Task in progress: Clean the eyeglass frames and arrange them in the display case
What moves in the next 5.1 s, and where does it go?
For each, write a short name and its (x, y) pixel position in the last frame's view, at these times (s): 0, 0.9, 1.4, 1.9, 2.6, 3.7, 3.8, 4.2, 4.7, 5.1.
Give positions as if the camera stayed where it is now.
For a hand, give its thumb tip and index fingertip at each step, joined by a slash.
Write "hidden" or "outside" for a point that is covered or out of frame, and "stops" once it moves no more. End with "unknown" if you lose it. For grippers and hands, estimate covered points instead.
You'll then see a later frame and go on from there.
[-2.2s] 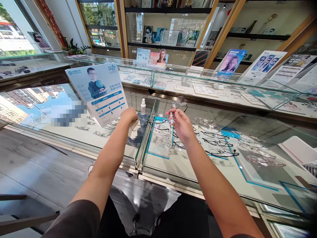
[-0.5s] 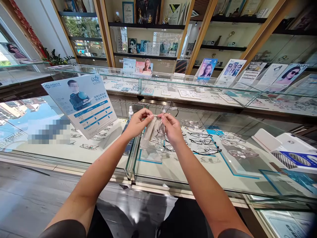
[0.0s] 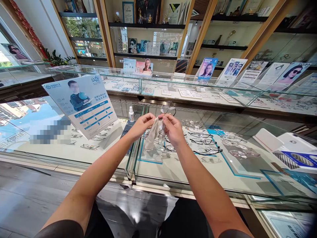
beige cleaning cloth: (152, 134) (154, 136) (155, 135) (153, 137) (154, 134) (151, 139) (153, 141) (153, 134) (152, 135) (145, 131)
black thin-framed eyeglasses: (164, 119) (163, 116) (162, 117) (159, 118) (160, 117) (160, 118) (160, 117) (160, 117) (164, 117) (155, 118)
left hand: (160, 120)/(153, 123) (163, 130)/(162, 131) (165, 130)/(163, 130) (161, 121)/(160, 126) (165, 128)/(162, 126) (159, 120)/(160, 129) (160, 123)/(162, 129) (163, 125)/(160, 128) (155, 115)/(155, 124) (149, 110)/(151, 120)
right hand: (162, 116)/(159, 119) (161, 117)/(157, 120) (161, 117)/(157, 121) (160, 117)/(152, 120) (160, 118)/(158, 120) (160, 118)/(157, 121) (162, 117)/(158, 120) (160, 119)/(158, 120) (167, 115)/(164, 117) (159, 120)/(157, 124)

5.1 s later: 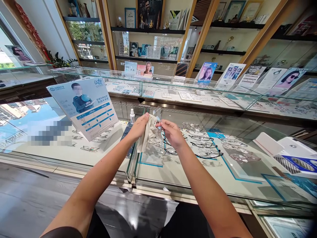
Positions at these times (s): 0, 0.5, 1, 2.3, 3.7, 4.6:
left hand: (150, 112)/(152, 122) (151, 111)/(153, 121) (154, 116)/(154, 116) (158, 122)/(157, 121) (159, 121)/(152, 122) (153, 116)/(151, 122)
right hand: (160, 122)/(158, 126) (154, 126)/(153, 131) (154, 126)/(153, 131) (156, 125)/(155, 130) (155, 126)/(153, 133) (153, 127)/(154, 133)

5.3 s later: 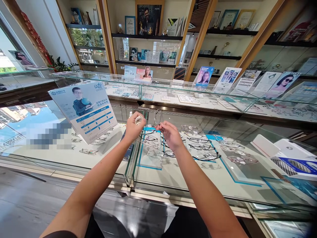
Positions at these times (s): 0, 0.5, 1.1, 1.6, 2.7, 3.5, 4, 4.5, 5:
beige cleaning cloth: (138, 120) (144, 128) (143, 125) (134, 120) (135, 121) (138, 121) (138, 121) (140, 123) (136, 119)
black thin-framed eyeglasses: (153, 124) (155, 127) (154, 125) (156, 119) (154, 120) (156, 119) (155, 118) (155, 121) (152, 115)
left hand: (145, 119)/(142, 122) (157, 133)/(154, 117) (156, 130)/(150, 115) (146, 117)/(134, 107) (147, 118)/(136, 110) (149, 119)/(140, 111) (149, 119)/(140, 111) (154, 125)/(147, 111) (147, 117)/(138, 109)
right hand: (161, 124)/(161, 129) (160, 130)/(162, 134) (163, 124)/(160, 128) (165, 126)/(168, 118) (161, 123)/(167, 116) (165, 121)/(171, 117) (166, 121)/(170, 116) (167, 121)/(162, 120) (171, 118)/(168, 117)

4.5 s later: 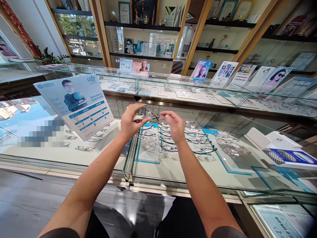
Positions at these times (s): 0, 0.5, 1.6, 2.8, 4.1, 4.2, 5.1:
beige cleaning cloth: (138, 118) (133, 115) (138, 118) (141, 120) (140, 126) (140, 134) (144, 133)
black thin-framed eyeglasses: (154, 116) (151, 109) (154, 113) (153, 124) (147, 134) (145, 139) (146, 147)
left hand: (152, 119)/(145, 106) (145, 112)/(135, 103) (150, 116)/(140, 106) (150, 123)/(151, 108) (143, 130)/(142, 132) (140, 137)/(139, 139) (142, 136)/(143, 137)
right hand: (165, 115)/(161, 115) (170, 113)/(166, 112) (171, 111)/(167, 113) (154, 123)/(154, 125) (169, 114)/(170, 118) (168, 113)/(169, 117) (165, 117)/(163, 119)

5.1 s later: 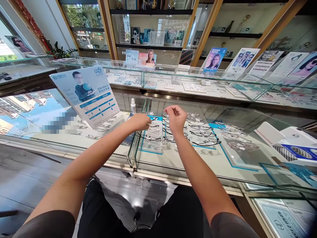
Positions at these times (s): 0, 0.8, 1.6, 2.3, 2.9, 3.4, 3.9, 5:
beige cleaning cloth: (148, 124) (147, 107) (146, 110) (147, 110) (147, 110) (147, 110) (144, 107) (126, 101)
pale metal-framed eyeglasses: (154, 124) (155, 110) (155, 109) (157, 109) (161, 107) (161, 106) (157, 107) (167, 102)
left hand: (146, 127)/(146, 128) (153, 112)/(153, 114) (158, 112)/(153, 113) (157, 112)/(154, 113) (155, 111)/(154, 113) (157, 110)/(155, 112) (154, 105)/(152, 108) (131, 99)/(128, 98)
right hand: (168, 108)/(166, 111) (170, 108)/(170, 112) (156, 112)/(157, 114) (158, 111)/(159, 114) (162, 109)/(171, 102) (166, 112)/(169, 103) (160, 114)/(161, 107) (159, 109)/(160, 106)

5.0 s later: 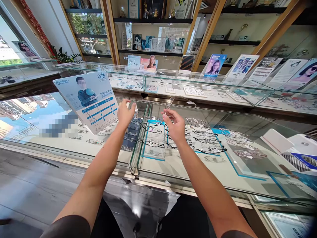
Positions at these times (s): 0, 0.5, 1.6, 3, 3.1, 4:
beige cleaning cloth: (128, 105) hidden hidden (131, 128) stops
pale metal-framed eyeglasses: (171, 108) (171, 107) (155, 114) (164, 112) stops
small white spray bottle: (136, 112) (137, 111) (144, 110) (134, 101) (132, 102) (133, 109)
left hand: (134, 103)/(131, 102) (141, 113)/(138, 113) (150, 103)/(144, 118) (141, 104)/(138, 106) (138, 103)/(136, 105) (136, 112)/(133, 112)
right hand: (163, 114)/(163, 111) (163, 114)/(163, 111) (156, 121)/(153, 119) (163, 114)/(160, 113) stops

